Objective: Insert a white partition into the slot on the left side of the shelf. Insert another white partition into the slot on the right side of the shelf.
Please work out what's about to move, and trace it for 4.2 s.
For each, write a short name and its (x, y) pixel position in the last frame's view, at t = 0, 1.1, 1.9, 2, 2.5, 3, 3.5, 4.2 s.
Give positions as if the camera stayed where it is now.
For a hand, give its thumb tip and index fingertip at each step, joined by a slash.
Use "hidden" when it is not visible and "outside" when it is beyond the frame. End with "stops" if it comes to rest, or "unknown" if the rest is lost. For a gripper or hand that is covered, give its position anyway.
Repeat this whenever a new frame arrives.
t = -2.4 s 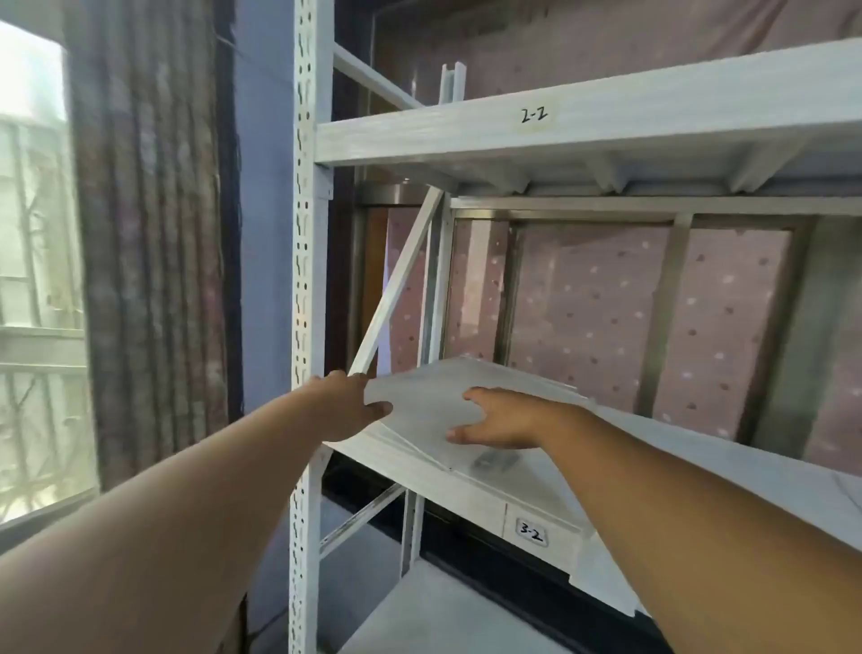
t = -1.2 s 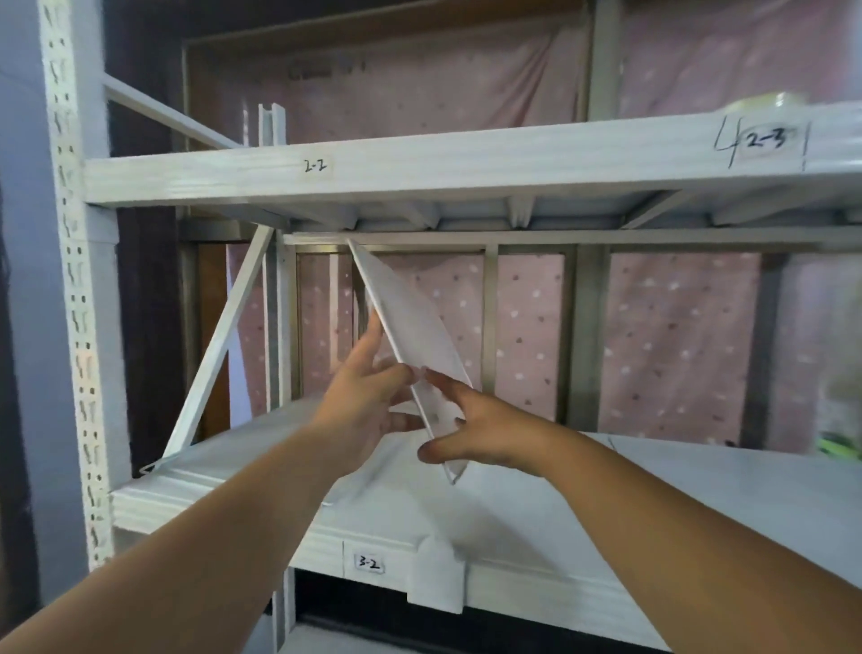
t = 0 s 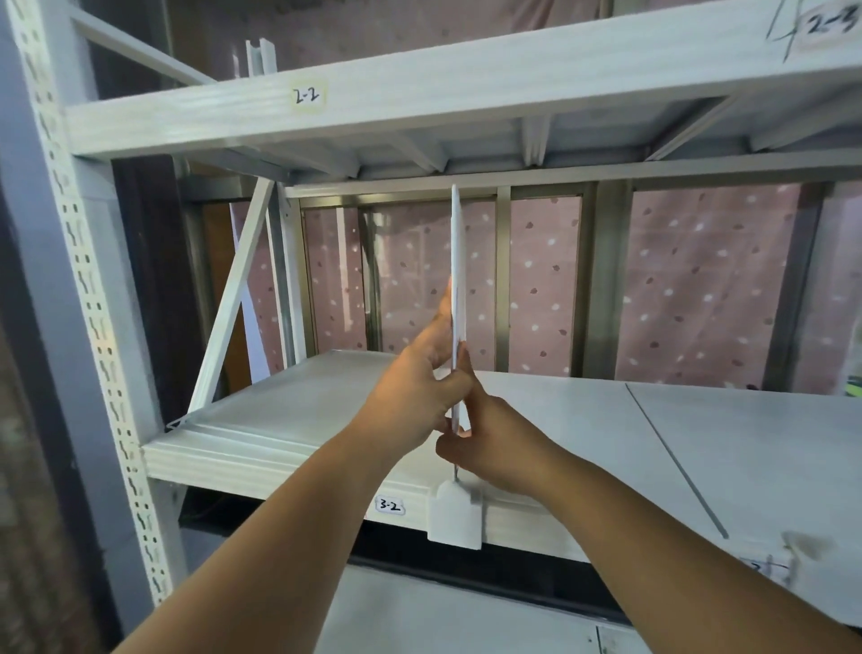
white partition panel: (459, 313) (478, 313) (471, 313) (473, 314) (471, 326) (472, 335) (477, 326) (477, 326)
white partition panel: (303, 401) (303, 401) (303, 401) (303, 401) (303, 401) (303, 401) (303, 401) (248, 399)
left hand: (464, 371)/(463, 274) (472, 381)/(487, 299) (467, 387)/(487, 358) (466, 390)/(488, 372) (463, 413)/(482, 409) (452, 429)/(441, 366) (277, 453)/(249, 394) (192, 497)/(162, 440)
right hand: (441, 439)/(448, 346) (436, 432)/(479, 334) (440, 438)/(460, 347) (440, 441)/(462, 349) (448, 454)/(459, 368) (440, 440)/(482, 357) (305, 448)/(310, 390) (252, 459)/(301, 405)

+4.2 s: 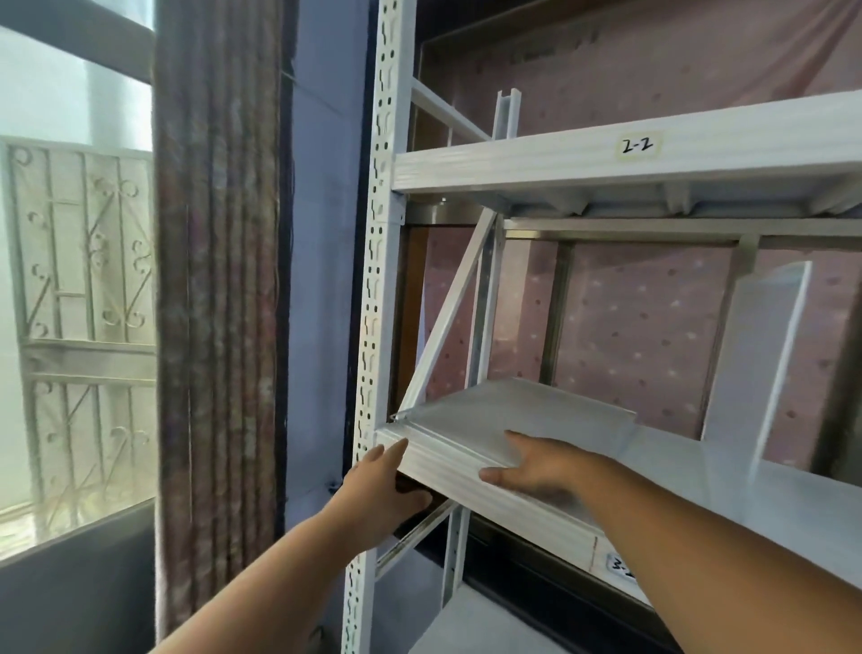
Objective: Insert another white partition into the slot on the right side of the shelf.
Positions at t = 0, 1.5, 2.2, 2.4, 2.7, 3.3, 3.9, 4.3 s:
white partition panel: (519, 421) (606, 448) hidden hidden hidden hidden hidden hidden
left hand: (428, 491)/(401, 432) (715, 547)/(622, 334) unknown
right hand: (476, 471)/(508, 429) outside/(616, 492) unknown

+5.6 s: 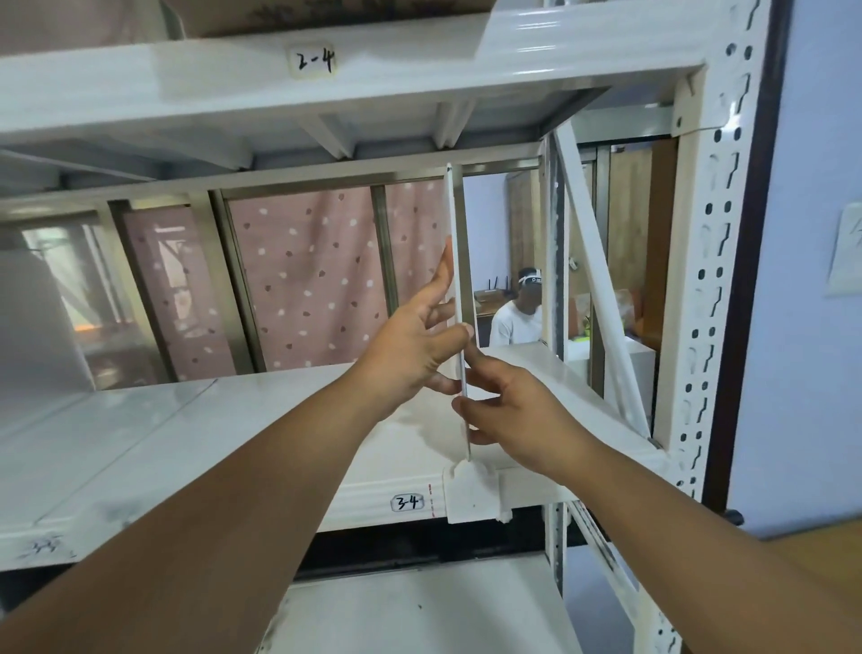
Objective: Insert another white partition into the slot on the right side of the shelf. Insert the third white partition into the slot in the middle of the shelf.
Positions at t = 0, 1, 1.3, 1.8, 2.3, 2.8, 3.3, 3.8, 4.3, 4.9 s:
white partition panel: (458, 310) (456, 312) (452, 312) (438, 315) stops
left hand: (468, 328)/(448, 253) (465, 367)/(469, 301) (473, 383)/(452, 313) (347, 445)/(335, 373) outside outside outside outside outside outside
right hand: (456, 393)/(457, 334) (463, 427)/(453, 372) (464, 432)/(454, 375) (417, 421)/(464, 376) (30, 573)/(129, 473) outside outside outside outside outside

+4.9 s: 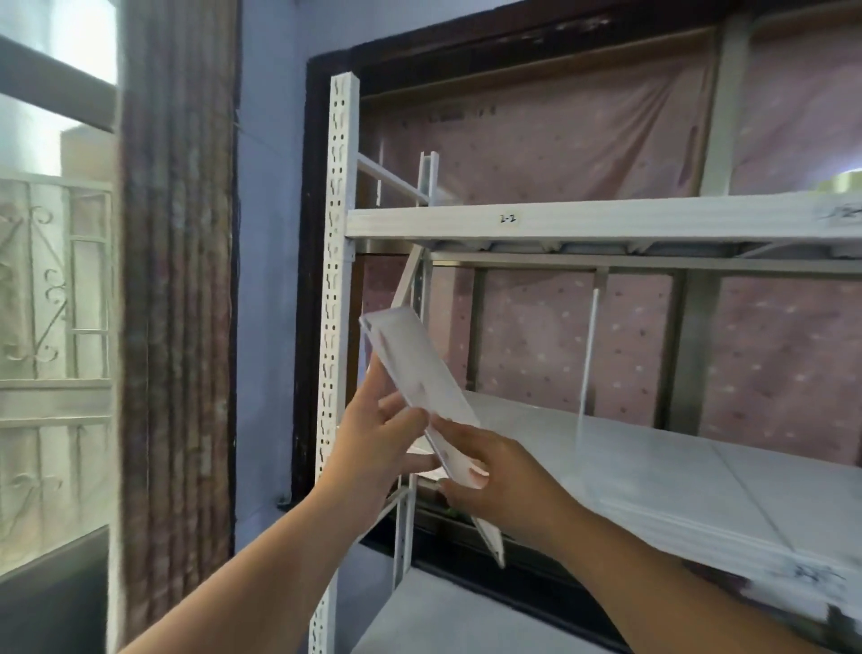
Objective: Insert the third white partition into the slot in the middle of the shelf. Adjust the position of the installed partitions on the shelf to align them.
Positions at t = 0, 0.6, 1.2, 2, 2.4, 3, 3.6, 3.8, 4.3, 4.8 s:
white partition panel: (431, 405) (859, 520) outside outside outside outside stops
left hand: (437, 412)/(408, 339) outside outside outside outside outside outside outside outside outside
right hand: (434, 481)/(428, 409) outside/(850, 559) outside outside/(854, 431) outside outside outside outside outside outside

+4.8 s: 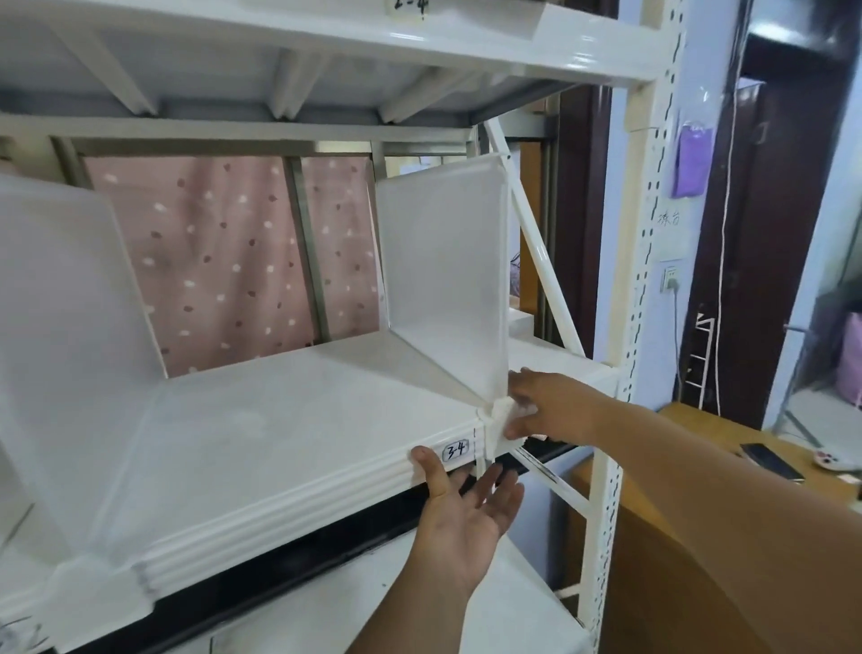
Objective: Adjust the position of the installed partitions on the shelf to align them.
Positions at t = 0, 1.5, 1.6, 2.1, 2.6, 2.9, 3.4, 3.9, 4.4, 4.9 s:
white partition panel: (444, 274) (432, 275) (431, 276) (411, 286) (411, 286) (411, 286) (411, 286) (411, 286) (411, 286) hidden
white partition panel: (51, 348) (51, 348) (51, 348) (51, 348) (51, 348) (51, 348) (38, 342) (60, 348) (96, 343) (96, 343)
white partition slot clip: (501, 429) (485, 433) (484, 434) (489, 435) (489, 435) (489, 435) (489, 435) (489, 435) hidden hidden
white partition slot clip: (94, 601) (94, 601) (94, 601) (94, 601) (94, 601) (99, 595) (46, 616) (17, 628) outside outside
left hand: (422, 437)/(480, 457) (447, 430)/(474, 430) (453, 438)/(463, 441) (304, 595)/(269, 573) outside/(107, 593) outside/(124, 574) outside/(114, 573) outside/(70, 581) outside outside
right hand: (508, 435)/(508, 400) (484, 439)/(507, 376) (488, 435)/(513, 378) (373, 511)/(400, 467) (83, 604)/(135, 484) (134, 583)/(138, 491) (68, 617)/(140, 514) (35, 630)/(135, 520) outside outside

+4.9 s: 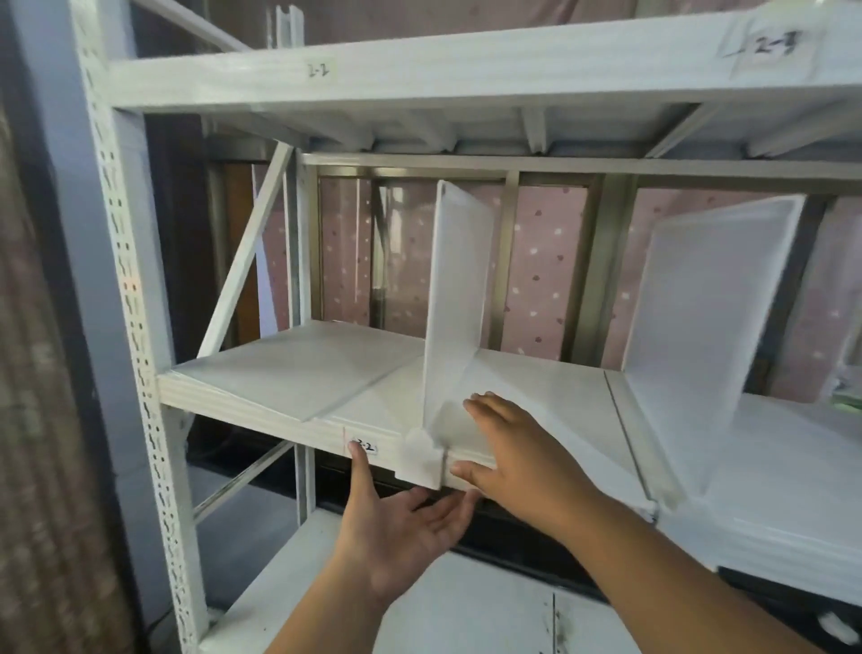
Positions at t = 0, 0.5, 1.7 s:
white partition panel: (458, 297) (458, 297) (388, 281)
white partition slot clip: (420, 458) (421, 459) (348, 439)
left hand: (367, 434)/(461, 480) (318, 420)/(433, 469) (327, 435)/(366, 457)
right hand: (451, 459)/(464, 390) (421, 473)/(435, 408) (344, 448)/(404, 439)

